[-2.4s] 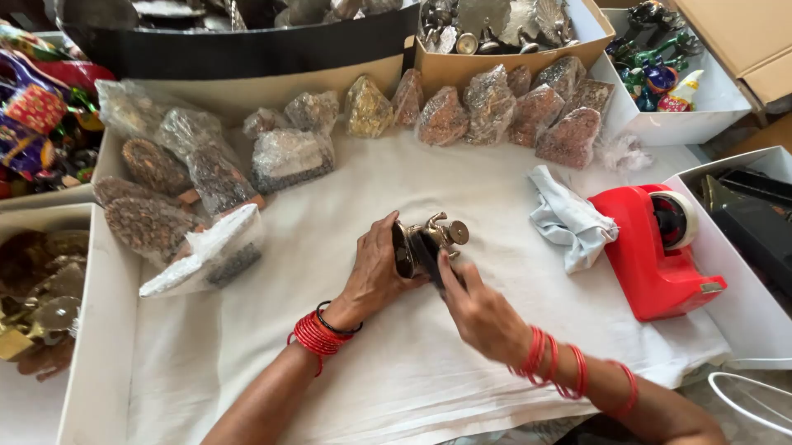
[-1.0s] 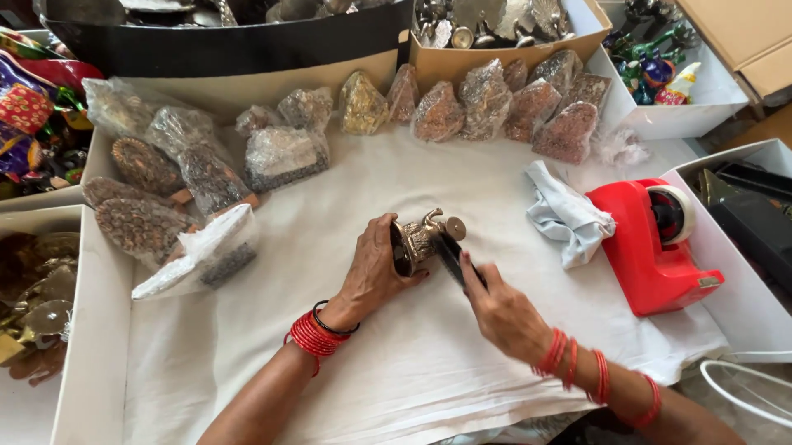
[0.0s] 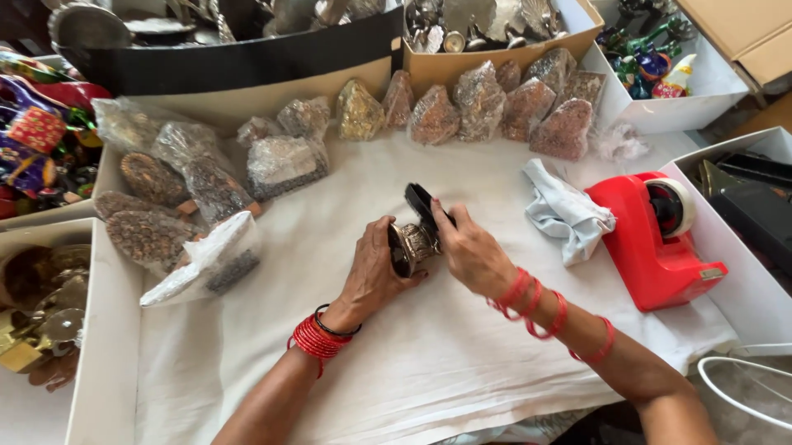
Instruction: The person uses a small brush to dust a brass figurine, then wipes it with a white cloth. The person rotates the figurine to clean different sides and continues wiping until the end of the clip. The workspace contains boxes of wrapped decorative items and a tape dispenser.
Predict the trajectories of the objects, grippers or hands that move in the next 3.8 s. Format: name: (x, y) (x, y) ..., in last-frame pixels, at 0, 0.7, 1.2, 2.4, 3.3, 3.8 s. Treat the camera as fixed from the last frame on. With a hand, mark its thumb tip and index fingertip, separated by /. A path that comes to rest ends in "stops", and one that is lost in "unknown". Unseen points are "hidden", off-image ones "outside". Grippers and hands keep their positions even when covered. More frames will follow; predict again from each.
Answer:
small black brush: (426, 211) (443, 237) (430, 204) (447, 206) (461, 237) (454, 214)
right hand: (449, 237)/(436, 198) (466, 265)/(452, 226) (455, 233)/(439, 190) (464, 226)/(459, 193) (478, 267)/(474, 228) (472, 228)/(458, 211)

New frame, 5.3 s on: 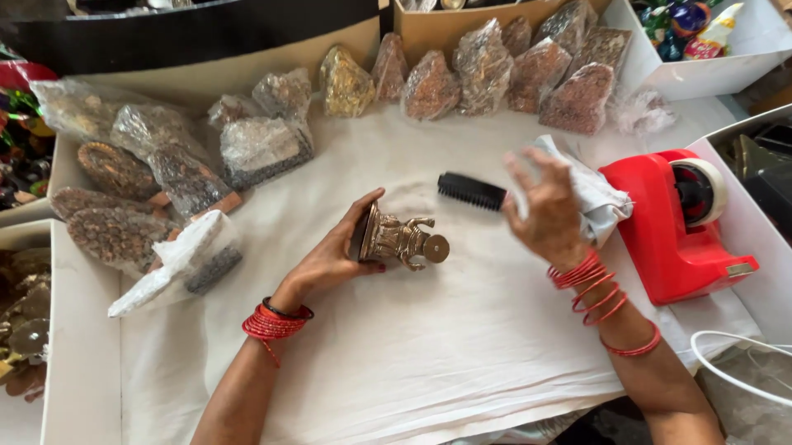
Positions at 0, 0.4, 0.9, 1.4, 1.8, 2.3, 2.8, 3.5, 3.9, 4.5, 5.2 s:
small black brush: (473, 192) (473, 192) (473, 192) (473, 192) (462, 179) (462, 191) (445, 232) (426, 197) (419, 200) (430, 222) (419, 194)
white wiping cloth: (590, 195) (547, 181) (505, 218) (513, 246) (511, 255) stops
left hand: (385, 276)/(382, 190) (403, 269)/(378, 203) (408, 255)/(368, 199) (411, 264)/(375, 202) (411, 261)/(375, 202) (411, 258)/(373, 200) (409, 256)/(370, 203) (400, 250)/(367, 200) stops
right hand: (509, 199)/(508, 158) (542, 168)/(557, 157) (472, 223)/(485, 210) (482, 234)/(488, 243) (476, 204)/(474, 165) (469, 214)/(474, 179) (457, 257)/(452, 219) (449, 220)/(434, 191) (444, 223)/(425, 197) (453, 247)/(435, 221) (441, 215)/(423, 188)

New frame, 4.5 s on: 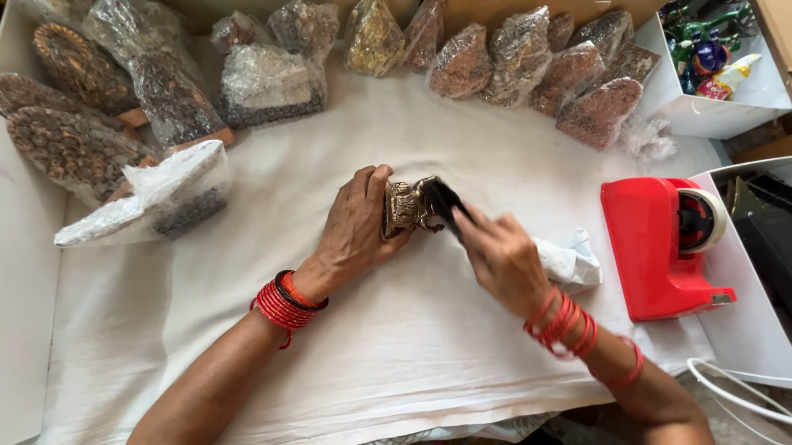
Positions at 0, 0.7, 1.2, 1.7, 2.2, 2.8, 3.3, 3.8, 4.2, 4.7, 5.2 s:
small black brush: (449, 210) (443, 177) (436, 181) (439, 181) (436, 181) (429, 165) (428, 164) (430, 165) (442, 196) (473, 154) (472, 156)
left hand: (407, 227)/(387, 167) (411, 227)/(391, 167) (412, 227)/(391, 167) (412, 227)/(391, 165) (412, 227)/(391, 166) (411, 230)/(389, 167) (411, 224)/(385, 168) (410, 224)/(386, 167) (411, 225)/(387, 167) (427, 230)/(373, 151) (420, 230)/(385, 183)
right hand: (467, 240)/(457, 210) (461, 204)/(451, 173) (457, 211)/(444, 177) (458, 209)/(445, 177) (455, 212)/(443, 178) (446, 197)/(434, 164) (446, 195)/(432, 163) (447, 195)/(436, 163) (454, 225)/(449, 196) (490, 172)/(485, 153) (485, 175)/(483, 154)

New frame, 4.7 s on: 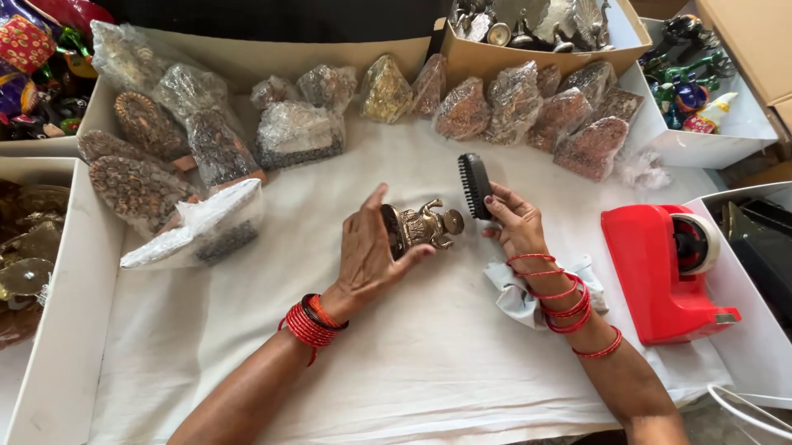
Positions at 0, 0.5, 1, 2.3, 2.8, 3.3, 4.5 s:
brass figurine: (421, 229) (424, 235) (435, 251) (426, 240) (399, 220) (400, 222) (429, 247)
small black brush: (475, 187) (475, 188) (475, 187) (453, 220) (459, 224) (464, 209) (454, 218)
left hand: (432, 254)/(382, 186) (427, 256)/(394, 215) (432, 302)/(434, 273) (428, 273)/(409, 234) (395, 233)/(376, 217) (384, 224)/(375, 215) (415, 263)/(401, 246)
right hand: (492, 202)/(487, 185) (487, 205)/(485, 187) (484, 206)/(484, 187) (456, 238)/(455, 208) (463, 241)/(468, 210) (459, 242)/(459, 216) (472, 242)/(479, 235)

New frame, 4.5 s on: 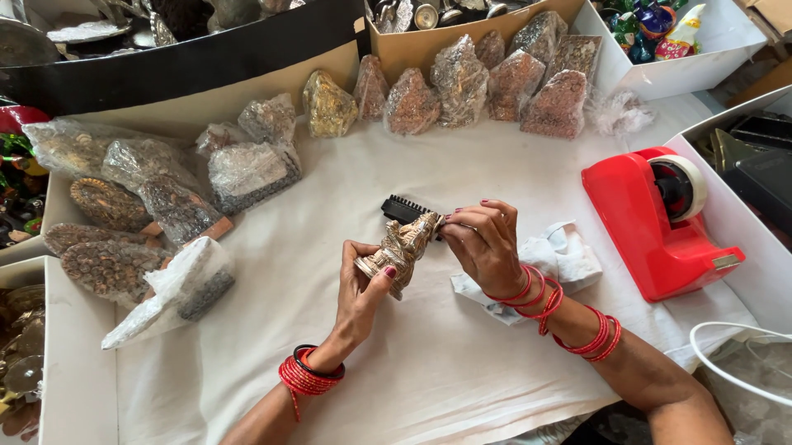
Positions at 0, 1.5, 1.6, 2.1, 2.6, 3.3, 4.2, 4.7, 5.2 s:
brass figurine: (400, 250) (412, 271) (413, 271) (411, 270) (413, 274) (376, 233) (391, 242) (359, 234) (358, 242)
small black brush: (412, 214) (412, 214) (412, 214) (412, 214) (412, 214) (411, 211) (470, 183) stops
white wiping cloth: (535, 271) (535, 271) (535, 271) (535, 271) (535, 271) (535, 271) (484, 226) (353, 225) (357, 224)
left hand: (389, 270)/(375, 254) (418, 308)/(381, 264) (417, 310)/(382, 264) (417, 309)/(383, 265) (421, 315)/(385, 270) (346, 239)/(352, 230) (400, 258)/(372, 232) (355, 243)/(332, 208) (381, 258)/(330, 200)
right hand: (441, 234)/(444, 227) (456, 247)/(457, 234) (457, 247)/(461, 235) (455, 246)/(458, 235) (462, 247)/(451, 237) (438, 235)/(427, 208) (515, 245)/(488, 206) (375, 240)/(355, 198) (382, 259)/(358, 217)

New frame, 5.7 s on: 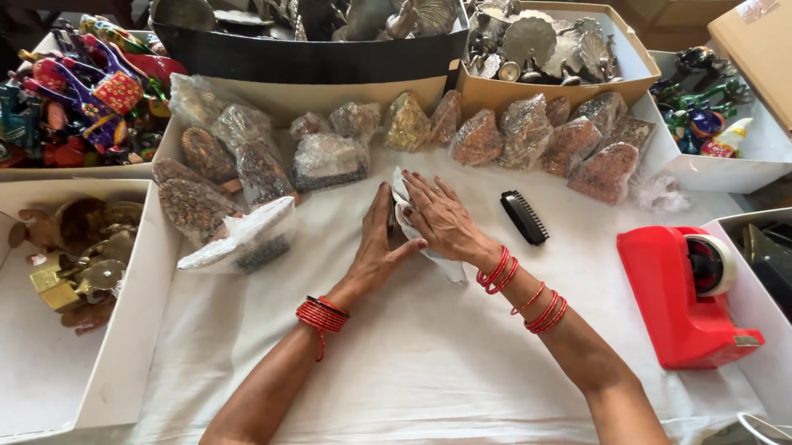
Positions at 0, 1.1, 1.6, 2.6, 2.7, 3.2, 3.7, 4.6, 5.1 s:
brass figurine: (406, 216) (414, 221) (425, 222) (410, 237) (413, 240) (427, 255) (432, 247) (430, 247) (446, 244)
white wiping cloth: (415, 225) (400, 230) (405, 235) (416, 230) (413, 236) (430, 244) (435, 245) (437, 243) (459, 289)
left hand: (426, 247)/(385, 184) (408, 255)/(389, 189) (407, 252)/(399, 191) (411, 263)/(402, 197) (414, 264)/(405, 199) (431, 281)/(420, 211) stops
right hand: (408, 216)/(405, 179) (393, 224)/(401, 177) (414, 261)/(400, 229) (418, 209)/(417, 204) (417, 241)/(418, 204) (431, 213)/(424, 199) (439, 263)/(434, 221) (433, 232)/(433, 199) (478, 291)/(469, 275)

